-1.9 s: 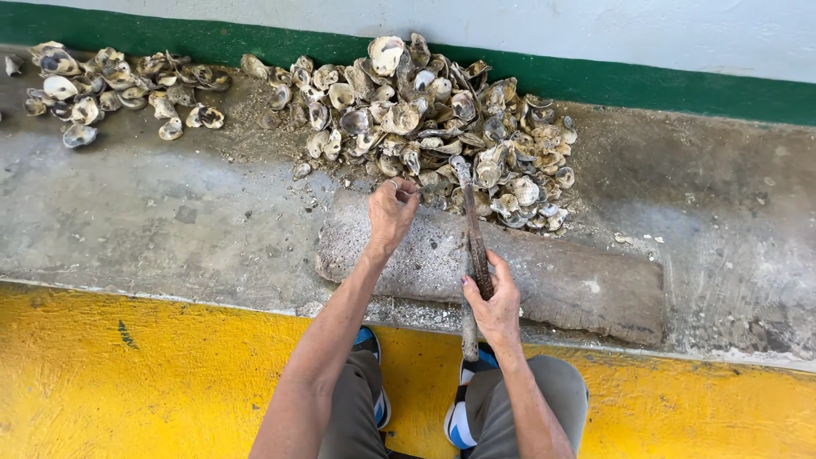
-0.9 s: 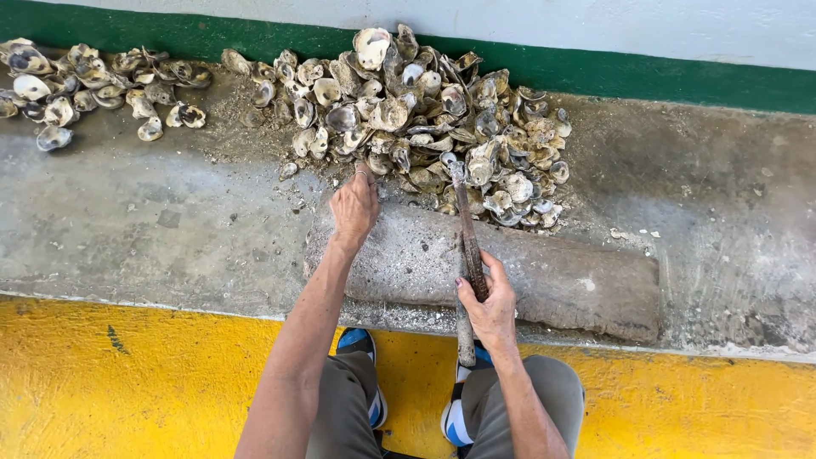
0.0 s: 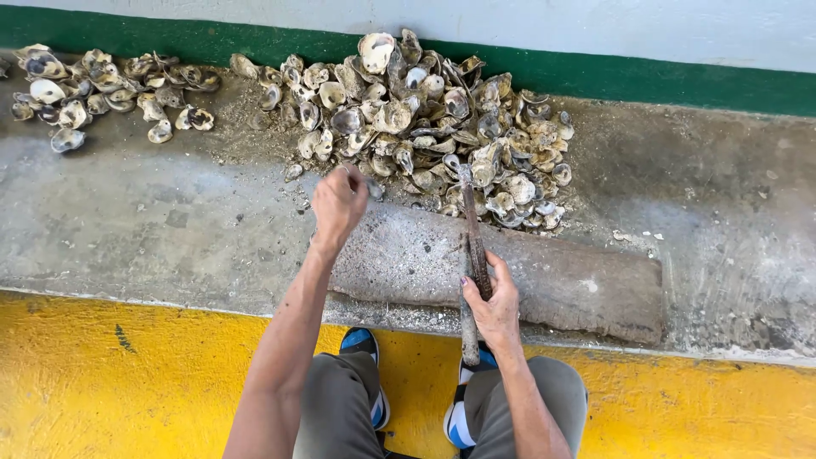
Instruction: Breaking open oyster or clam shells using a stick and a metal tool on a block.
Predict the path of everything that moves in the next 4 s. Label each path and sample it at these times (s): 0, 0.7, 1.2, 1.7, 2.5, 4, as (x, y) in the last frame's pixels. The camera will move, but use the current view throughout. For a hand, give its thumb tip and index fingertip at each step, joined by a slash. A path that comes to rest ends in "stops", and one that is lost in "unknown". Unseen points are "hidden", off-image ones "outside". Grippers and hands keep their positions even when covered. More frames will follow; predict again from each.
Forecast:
rusty metal hammer: (472, 229) (470, 227) (472, 229) (473, 233) (475, 228) (451, 229)
small gray shell fragment: (375, 190) (268, 189) stops
small pale oval shell: hidden hidden (440, 195) (377, 208) (314, 182) (314, 182)
left hand: (359, 178)/(362, 179) (384, 179)/(385, 180) (433, 190)/(432, 194) (384, 202)/(372, 211) (427, 193)/(425, 167) (419, 227)/(412, 244)
right hand: (464, 281)/(479, 254) (462, 280)/(477, 253) (464, 280)/(481, 252) (464, 281)/(480, 254) (466, 280)/(484, 253) (447, 280)/(464, 247)

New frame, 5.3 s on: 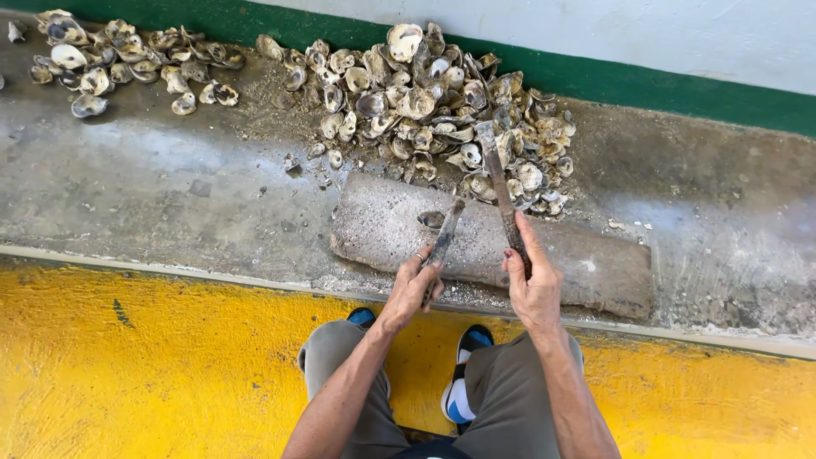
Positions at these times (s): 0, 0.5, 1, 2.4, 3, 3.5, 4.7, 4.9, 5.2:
rusty metal hammer: (502, 195) (500, 198) (474, 218) (486, 192) (476, 192) (466, 201) (481, 200) stops
gray stick punch tool: (441, 247) (440, 249) (440, 248) (479, 260) (471, 259) (470, 268) (479, 267) stops
brown oyster shell: (431, 219) (431, 219) (431, 219) (438, 239) (423, 227) (423, 226) (222, 81) (228, 84) (228, 84)
left hand: (438, 264)/(435, 244) (436, 264)/(432, 246) (434, 265)/(436, 247) (431, 247)/(433, 242) (416, 228)/(415, 223) (417, 234)/(418, 229) (236, 91)/(220, 73) (331, 118)/(334, 112) (404, 162)/(415, 160)
right hand: (509, 251)/(522, 217) (505, 256)/(517, 225) (487, 263)/(489, 233) (477, 243)/(496, 212) (467, 243)/(484, 212) (464, 250)/(478, 219) (474, 245)/(489, 219) stops

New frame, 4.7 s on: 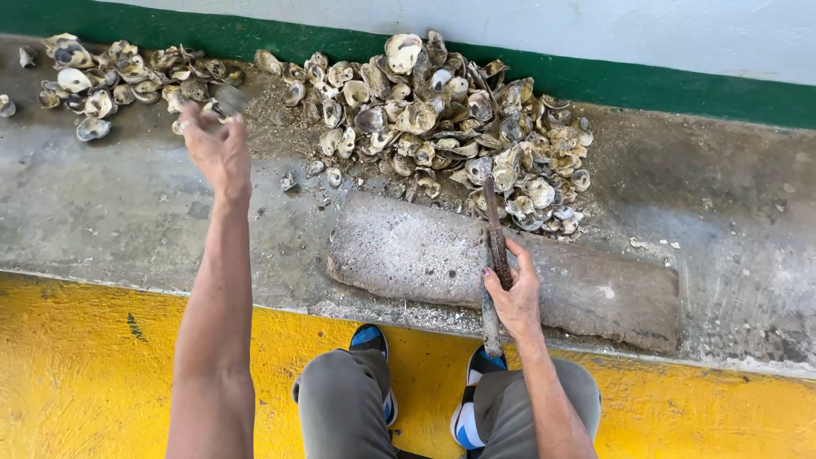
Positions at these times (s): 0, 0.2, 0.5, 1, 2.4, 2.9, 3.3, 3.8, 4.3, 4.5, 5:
rusty metal hammer: (493, 223) (493, 222) (493, 223) (493, 222) (498, 218) (501, 215) (476, 219) (468, 218) (461, 231) (476, 224) (483, 250)
gray stick punch tool: (490, 296) (488, 296) (488, 293) (487, 291) (493, 290) (494, 290) (475, 288) (471, 291) (453, 281) (449, 277) (445, 280)
gray and white oyster shell: hidden hidden hidden (433, 186) (446, 225) (444, 244) (447, 254) (445, 252) (439, 260) stops
left hand: (234, 117)/(216, 100) (333, 140)/(336, 134) (413, 179)/(424, 176) (415, 180)/(424, 178) (440, 224)/(447, 226) (431, 245)/(434, 230) (451, 270)/(446, 234) (450, 268)/(444, 235) (457, 315)/(449, 291) (442, 305)/(438, 281) (433, 300)/(433, 277)
right hand: (485, 272)/(502, 244) (485, 271)/(503, 241) (485, 271)/(501, 241) (485, 270)/(503, 240) (490, 268)/(507, 236) (490, 269)/(509, 236) (472, 270)/(490, 235) (467, 273)/(483, 238) (472, 276)/(478, 248) (495, 280)/(500, 247) (507, 300)/(503, 268)

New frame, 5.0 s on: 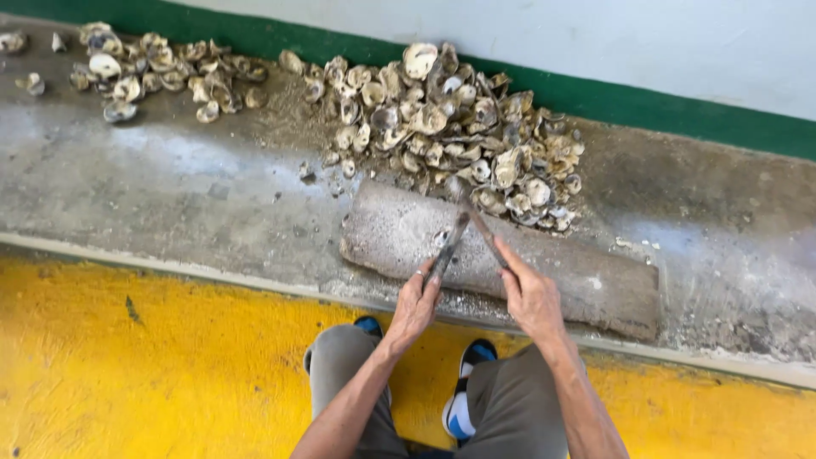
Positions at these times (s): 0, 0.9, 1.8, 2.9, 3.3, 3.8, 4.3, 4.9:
rusty metal hammer: (481, 227) (477, 227) (471, 208) (493, 209) (494, 208) (501, 209) (505, 206) (512, 208)
gray stick punch tool: (445, 256) (441, 252) (471, 270) (483, 273) (485, 270) (486, 270) (494, 271) (500, 269)
gray and white oyster shell: (442, 237) (442, 237) (447, 225) (416, 229) (370, 153) hidden hidden hidden
left hand: (434, 274)/(433, 255) (432, 273)/(428, 255) (444, 229)/(447, 210) (408, 223)/(405, 221) (353, 159)/(358, 158) (470, 196)/(472, 196) (490, 212)/(482, 199) (497, 210)/(483, 198)
right hand: (502, 273)/(499, 242) (492, 270)/(497, 237) (467, 255)/(482, 225) (483, 253)/(498, 228) (485, 251)/(499, 227) (488, 250)/(504, 228) (493, 253)/(511, 227) (498, 250)/(516, 227)

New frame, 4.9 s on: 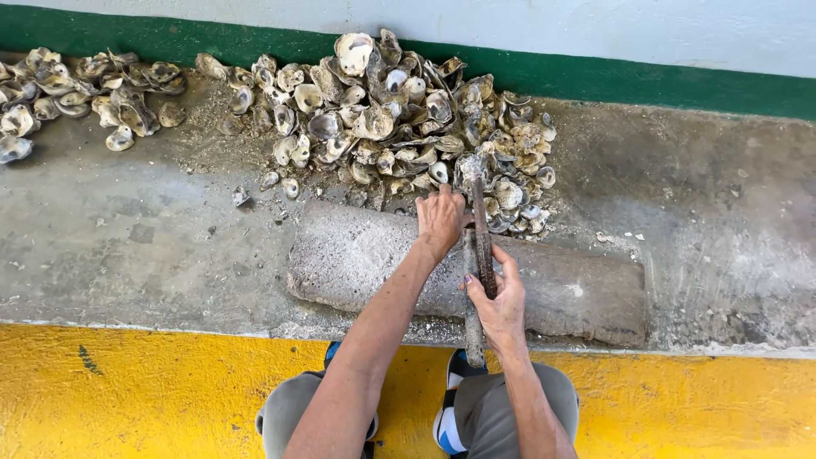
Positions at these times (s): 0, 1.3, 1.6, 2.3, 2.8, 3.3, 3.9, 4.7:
rusty metal hammer: (481, 227) (452, 223) (441, 218) (430, 221) (424, 222) (455, 227) (449, 238) (451, 243)
gray stick punch tool: (472, 300) (451, 297) (441, 291) (434, 292) (425, 294) (395, 279) stops
white oyster shell with dark spot: (456, 198) (405, 256) (406, 259) (402, 260) (394, 264) stops
left hand: (470, 219)/(453, 207) (392, 255)/(392, 242) (394, 258)/(396, 248) (388, 260)/(390, 250) (432, 319)/(412, 275) (387, 307)/(387, 269) stops
right hand: (468, 279)/(487, 248) (445, 279)/(459, 245) (436, 273)/(450, 240) (428, 274)/(441, 241) (421, 274)/(437, 242) (477, 287)/(483, 248) (472, 299)/(473, 269) (477, 305)/(479, 271)

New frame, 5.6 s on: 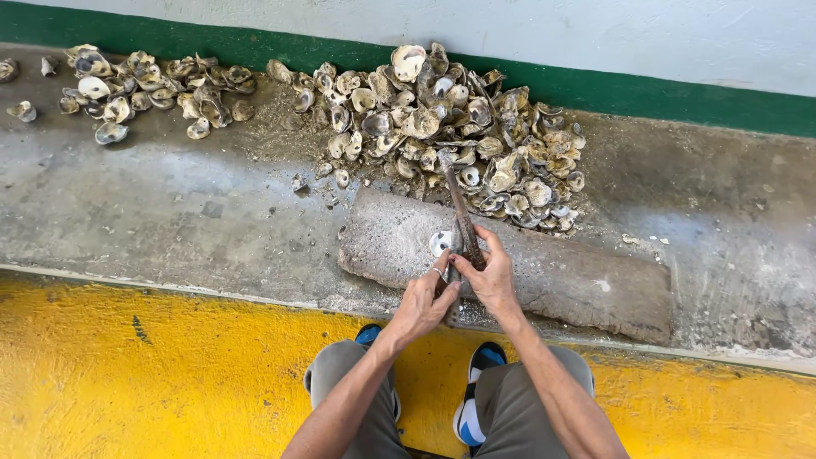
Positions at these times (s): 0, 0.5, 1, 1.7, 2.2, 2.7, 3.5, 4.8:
rusty metal hammer: (460, 210) (470, 211) (476, 205) (487, 210) (487, 209) (486, 211) (499, 200) (464, 212)
gray stick punch tool: (453, 274) (466, 275) (469, 272) (479, 272) (479, 271) (478, 272) (495, 266) (463, 271)
white oyster shell with dark spot: (441, 242) (449, 241) (443, 233) (269, 145) (184, 127) stops
dark oyster shell: hidden hidden hidden hidden hidden (405, 180) (449, 229) (446, 237)
left hand: (451, 282)/(443, 250) (449, 251)/(439, 227) (437, 228)/(435, 232) (266, 162)/(246, 149) (393, 182)/(404, 178) (396, 189)/(411, 172) (436, 230)/(440, 225) (451, 256)/(454, 249)
right hand: (454, 258)/(472, 228) (464, 260)/(480, 230) (467, 259)/(487, 228) (478, 256)/(492, 233) (477, 255)/(491, 233) (476, 256)/(491, 234) (493, 252)/(504, 226) (460, 258)/(473, 232)

